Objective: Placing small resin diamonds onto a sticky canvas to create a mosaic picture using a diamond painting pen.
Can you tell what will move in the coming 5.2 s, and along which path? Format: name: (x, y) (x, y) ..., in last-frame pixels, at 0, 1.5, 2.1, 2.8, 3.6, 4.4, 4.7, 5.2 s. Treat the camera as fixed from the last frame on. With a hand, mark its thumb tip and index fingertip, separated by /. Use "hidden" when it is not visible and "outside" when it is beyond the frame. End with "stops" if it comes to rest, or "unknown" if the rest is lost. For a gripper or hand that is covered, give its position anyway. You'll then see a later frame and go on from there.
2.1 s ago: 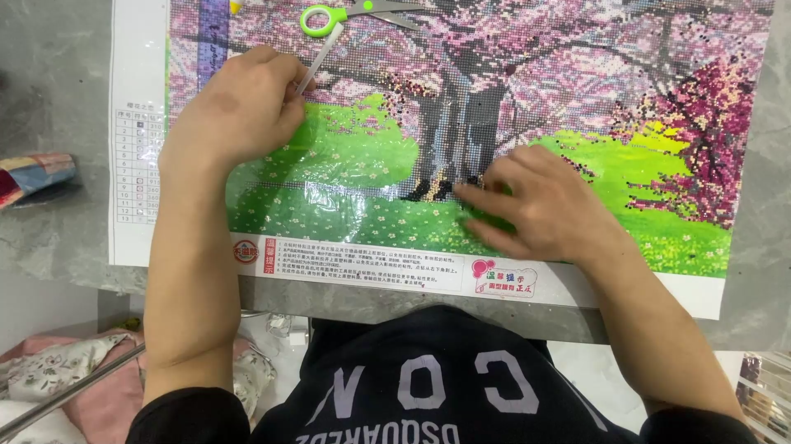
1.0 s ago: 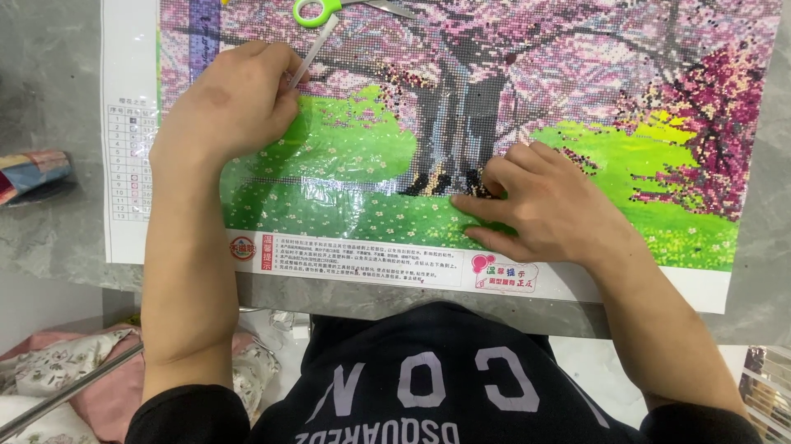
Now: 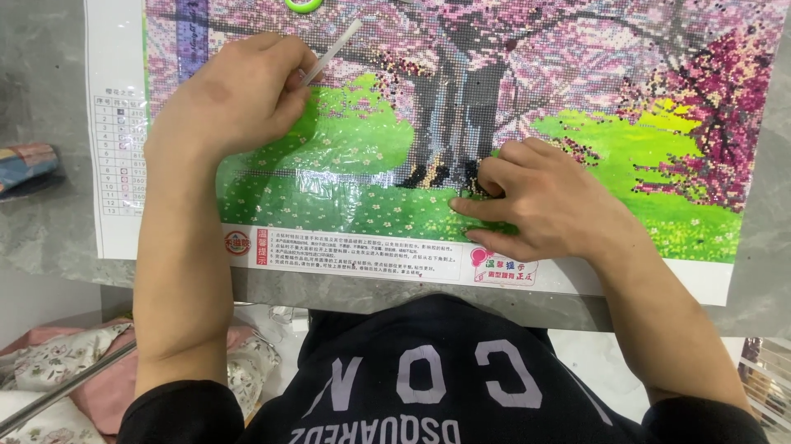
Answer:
translucent white diamond painting pen: (324, 60) (365, 162) (375, 210) (288, 142) (283, 104) (254, 60) (267, 51) (261, 65)
left hand: (294, 87)/(294, 85) (444, 185)/(426, 167) (458, 229)/(459, 235) (385, 163)/(370, 166) (366, 109)/(339, 105) (328, 67)/(309, 64) (336, 59)/(315, 58) (338, 72)/(322, 74)
right hand: (468, 238)/(462, 208) (489, 200)/(481, 184) (493, 219)/(486, 209) (443, 251)/(444, 236) (471, 232)/(461, 213) (595, 135)/(572, 111) (578, 142)/(569, 116) (594, 134)/(586, 103)

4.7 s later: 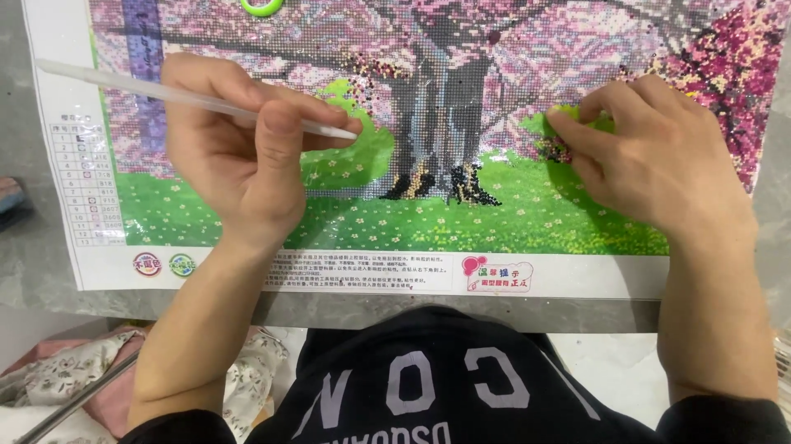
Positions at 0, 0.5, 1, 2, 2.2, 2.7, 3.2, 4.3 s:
translucent white diamond painting pen: (198, 100) (186, 124) (292, 209) (326, 173) (330, 162) (344, 144) (368, 158) (367, 164)
left hand: (279, 102)/(259, 97) (278, 124)/(263, 121) (387, 236)/(367, 214) (408, 213)/(388, 186) (408, 210)/(392, 180) (407, 204)/(402, 181) (418, 236)/(410, 212) (424, 248)/(408, 216)
right hand: (570, 142)/(559, 114) (584, 144)/(574, 111) (461, 224)/(440, 203) (452, 232)/(453, 239) (451, 229)/(443, 232) (443, 233)/(444, 244) (441, 266)/(442, 266) (444, 263)/(434, 264)

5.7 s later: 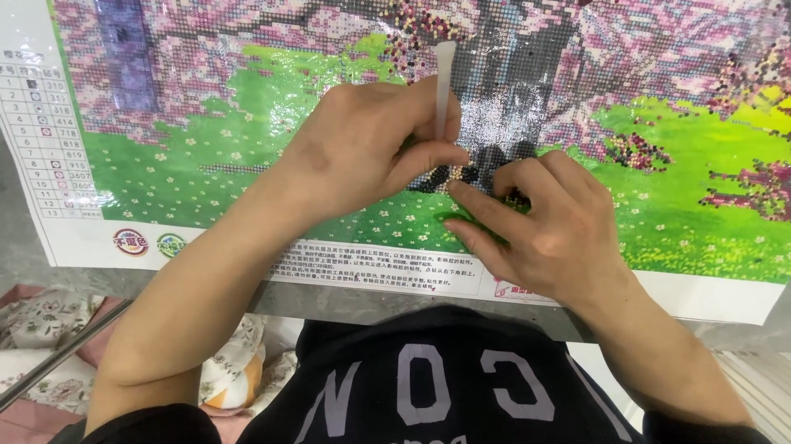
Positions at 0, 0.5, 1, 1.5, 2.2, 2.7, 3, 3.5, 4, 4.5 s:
translucent white diamond painting pen: (441, 107) (444, 103) (415, 73) (364, 48) (416, 38) (421, 52) (423, 57) (355, 177) (392, 278) (415, 290)
left hand: (467, 154)/(443, 133) (466, 150)/(446, 133) (460, 138)/(437, 119) (429, 79)/(411, 78) (427, 96)/(378, 98) (435, 110)/(398, 102) (440, 116)/(402, 112) (468, 212)/(453, 193) (506, 321)/(498, 302) (500, 352)/(517, 337)
right hand: (443, 218)/(454, 187) (445, 214)/(455, 188) (447, 212)/(459, 182) (430, 238)/(443, 173) (472, 152)/(536, 73) (470, 148)/(538, 53) (477, 153)/(529, 66) (579, 241)/(537, 182) (569, 278)/(561, 276) (587, 314)/(587, 289)

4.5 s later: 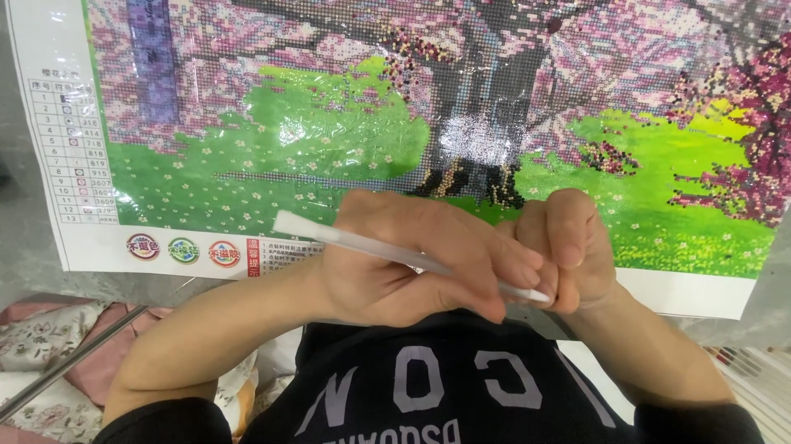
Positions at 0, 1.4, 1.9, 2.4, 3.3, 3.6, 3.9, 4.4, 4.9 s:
translucent white diamond painting pen: (413, 259) (458, 219) (420, 193) (424, 126) (420, 122) (421, 126) (419, 133) (392, 83) (376, 84)
left hand: (486, 306)/(501, 296) (507, 290)/(503, 261) (488, 276)/(479, 250) (457, 164)/(441, 156) (448, 160)/(433, 148) (447, 161)/(433, 152) (437, 161)/(430, 158) (423, 126)/(404, 114) (369, 138)/(347, 92)
right hand: (565, 289)/(563, 267) (536, 295)/(511, 255) (606, 229)/(554, 203) (513, 169)/(487, 164) (485, 188)/(450, 173) (485, 188)/(450, 176) (485, 187)/(448, 174) (484, 190)/(442, 165) (477, 192)/(433, 169)

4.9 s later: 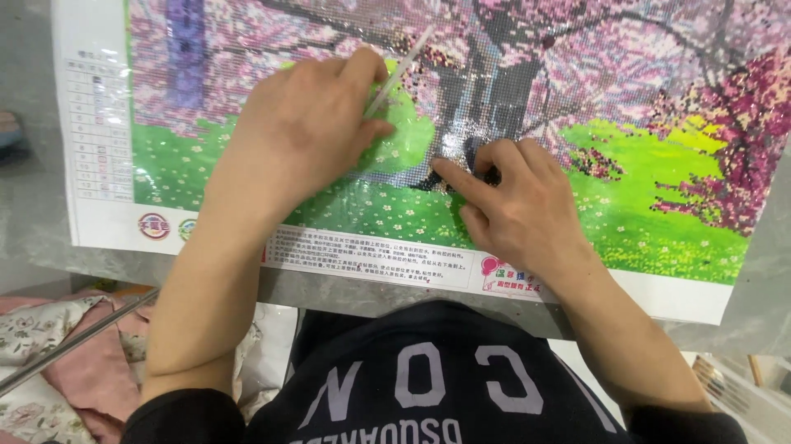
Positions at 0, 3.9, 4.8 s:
left hand: (381, 130)/(365, 86) (355, 429)/(354, 384) (297, 313)/(297, 319)

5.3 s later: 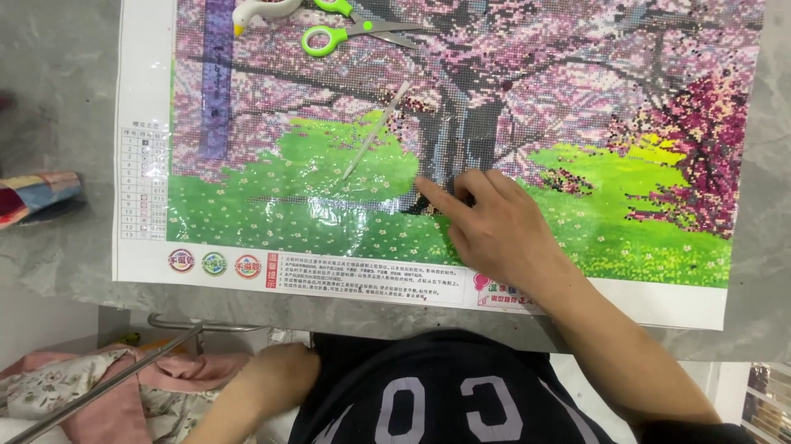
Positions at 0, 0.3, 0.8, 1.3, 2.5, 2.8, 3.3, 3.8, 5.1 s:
translucent white diamond painting pen: (376, 131) (376, 131) (378, 90) (339, 53) (337, 69) (319, 80) (310, 116) (318, 85) (291, 99)
left hand: (293, 379)/(298, 382) (354, 231)/(340, 231) (376, 125)/(380, 116) (380, 76)/(378, 58) (376, 96)/(377, 74) (371, 105)/(369, 81) (379, 132)/(380, 115) (361, 99)/(368, 94) (369, 125)/(369, 107)
right hand: (459, 212)/(421, 182) (457, 211)/(421, 183) (457, 210)/(424, 187) (427, 203)/(437, 156) (410, 145)/(408, 121) (425, 157)/(422, 139) (432, 153)/(431, 163) (418, 185)/(411, 175) (438, 170)/(434, 167)

